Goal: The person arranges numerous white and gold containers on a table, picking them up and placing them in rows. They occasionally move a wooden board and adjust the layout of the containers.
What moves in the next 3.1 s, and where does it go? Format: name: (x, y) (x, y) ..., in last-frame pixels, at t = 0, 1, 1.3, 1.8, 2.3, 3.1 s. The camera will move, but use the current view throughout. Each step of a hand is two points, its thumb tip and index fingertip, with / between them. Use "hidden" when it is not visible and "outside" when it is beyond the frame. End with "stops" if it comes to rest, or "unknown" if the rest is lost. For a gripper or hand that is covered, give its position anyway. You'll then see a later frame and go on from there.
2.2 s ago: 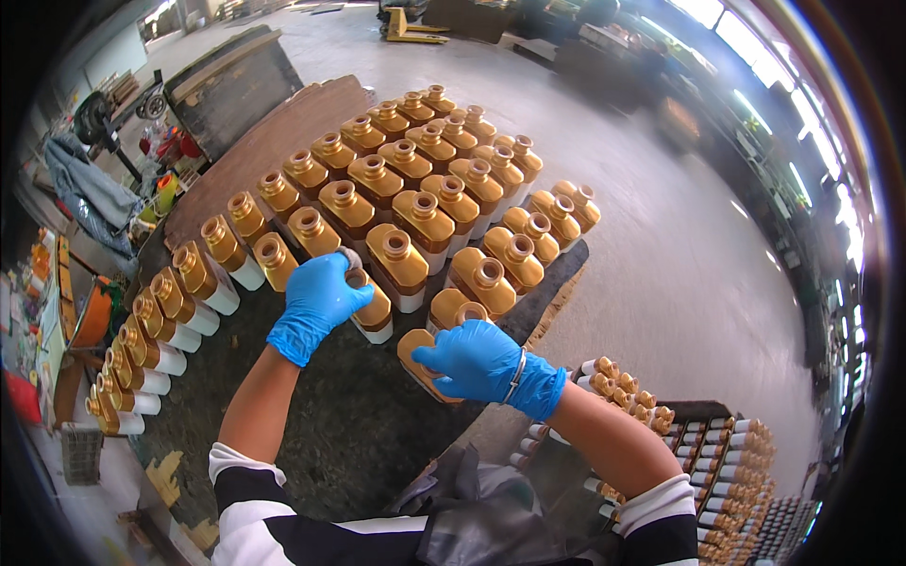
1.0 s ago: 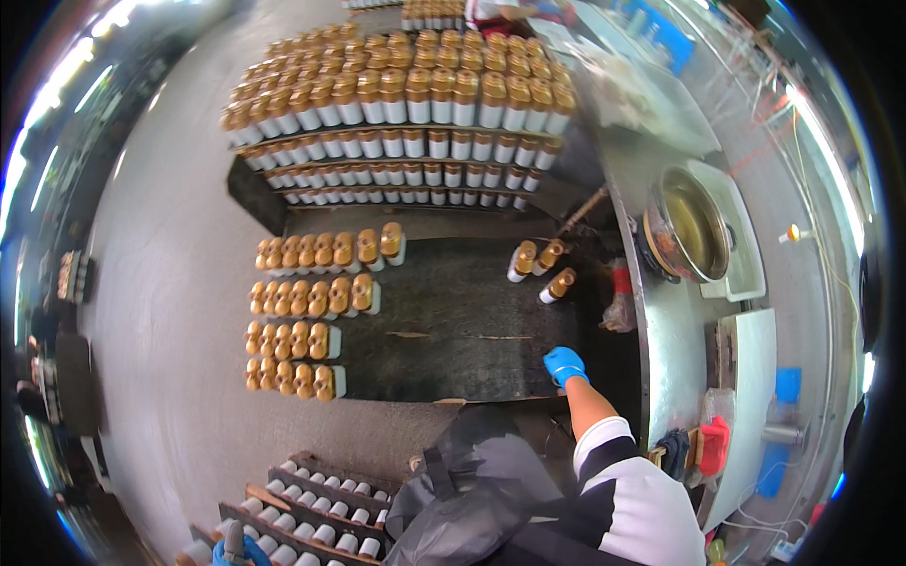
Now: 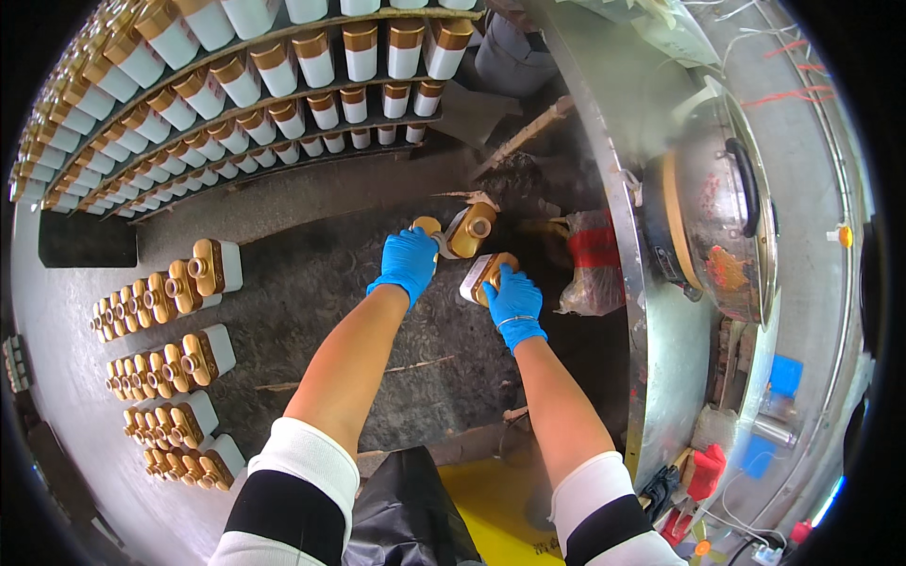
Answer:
white and gold bottle: (426, 233) outside hidden outside outside outside
white and gold bottle: (488, 277) (352, 497) outside outside outside outside
left hand: (428, 255)/(419, 249) outside unknown
right hand: (485, 286)/(506, 266) (368, 511)/(362, 498) outside unknown

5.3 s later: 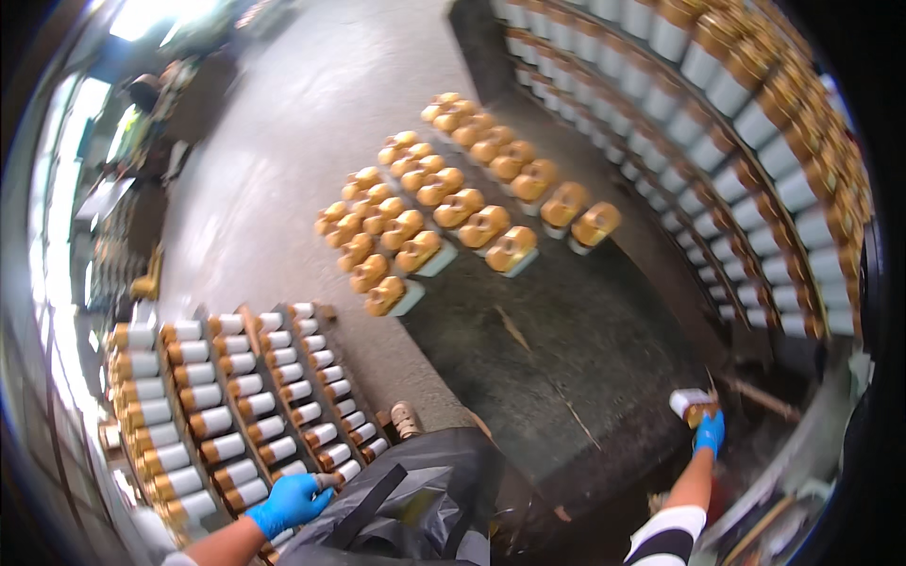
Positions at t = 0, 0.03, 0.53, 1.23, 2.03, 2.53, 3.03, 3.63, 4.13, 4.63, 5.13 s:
white and gold bottle: (692, 408) (689, 401) (630, 403) (215, 471) (225, 563) stops
left hand: (330, 498)/(335, 489) (333, 498)/(338, 488) (327, 517)/(333, 502) (242, 543)/(238, 537) outside outside (153, 520)/(150, 518) (154, 506)/(160, 510) (177, 531)/(180, 540) (200, 563)/outside outside
right hand: (697, 403)/(710, 397) (701, 404)/(712, 398) (640, 402)/(662, 378) (210, 493)/(208, 480) outside/(214, 565) (213, 501)/(210, 495) (248, 476)/(247, 469) (245, 437)/(240, 425) stops

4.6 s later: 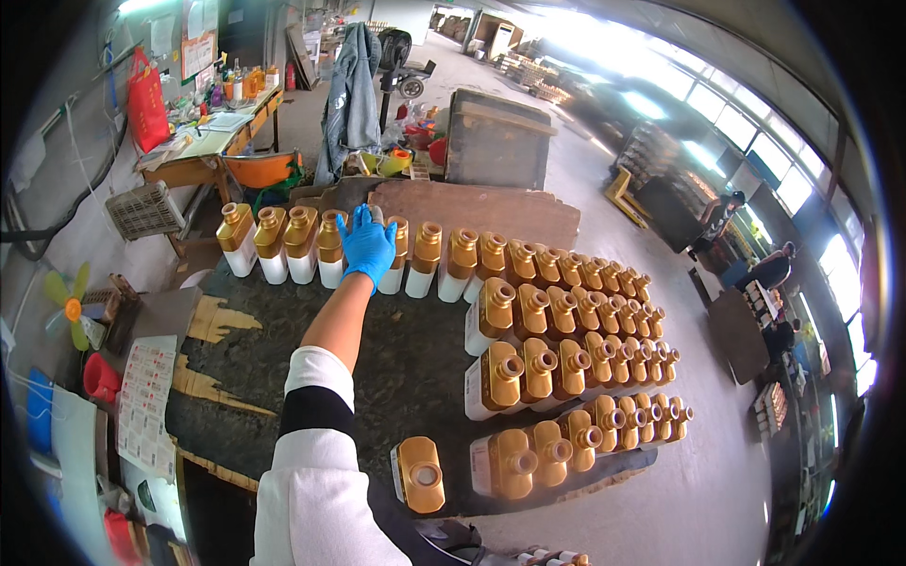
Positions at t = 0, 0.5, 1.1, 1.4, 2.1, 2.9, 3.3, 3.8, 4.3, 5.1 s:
white and gold bottle: (419, 474) (419, 474) (421, 472) (419, 436) (446, 302) (435, 288) hidden hidden hidden hidden
left hand: (392, 227)/(373, 206) (343, 209)/(323, 200) (433, 499)/(431, 469) (433, 420)/(432, 402) (464, 283)/(464, 270) (450, 285)/(460, 268) (559, 324)/(563, 296) outside outside outside/(546, 562)
right hand: (526, 558)/(531, 549) (524, 561)/(528, 553) outside outside outside outside outside outside outside outside

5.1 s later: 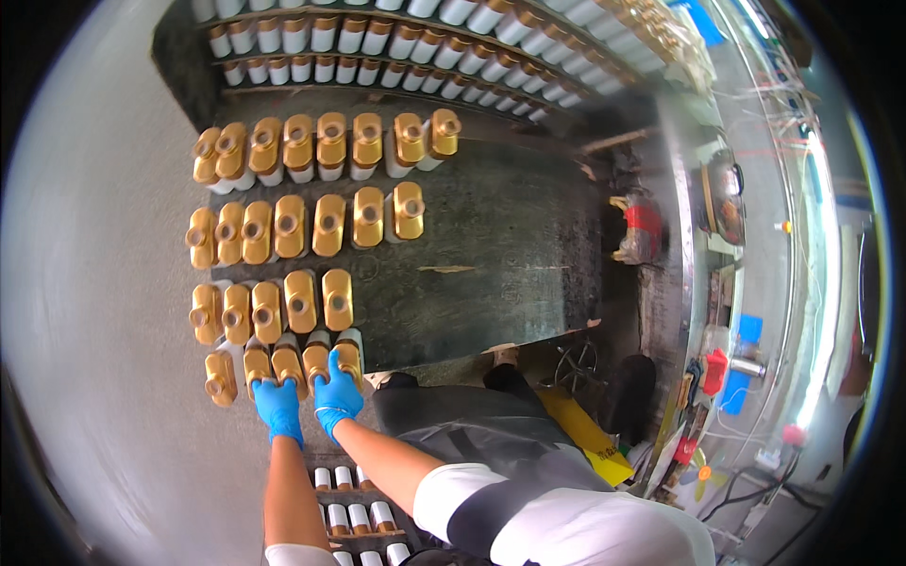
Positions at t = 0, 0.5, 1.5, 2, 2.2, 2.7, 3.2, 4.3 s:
pair of white and gold bottles: (273, 368) (323, 401) (723, 318) (771, 298) (770, 289) (752, 276) hidden hidden
pair of white and gold bottles: (333, 362) (414, 367) (764, 369) (781, 340) (771, 324) (763, 306) (763, 302) hidden
left hand: (289, 378)/(278, 385) (331, 408)/(312, 408) (732, 330)/(727, 312) (781, 304)/(782, 291) (779, 287)/(782, 280) (762, 270)/(762, 267) (774, 287)/(774, 282) (499, 345)/(485, 352)
right hand: (319, 373)/(335, 346) (401, 381)/(402, 379) (754, 371)/(751, 365) (775, 352)/(773, 348) (768, 332)/(767, 329) (761, 309)/(760, 307) (764, 314)/(765, 311) (638, 300)/(625, 291)

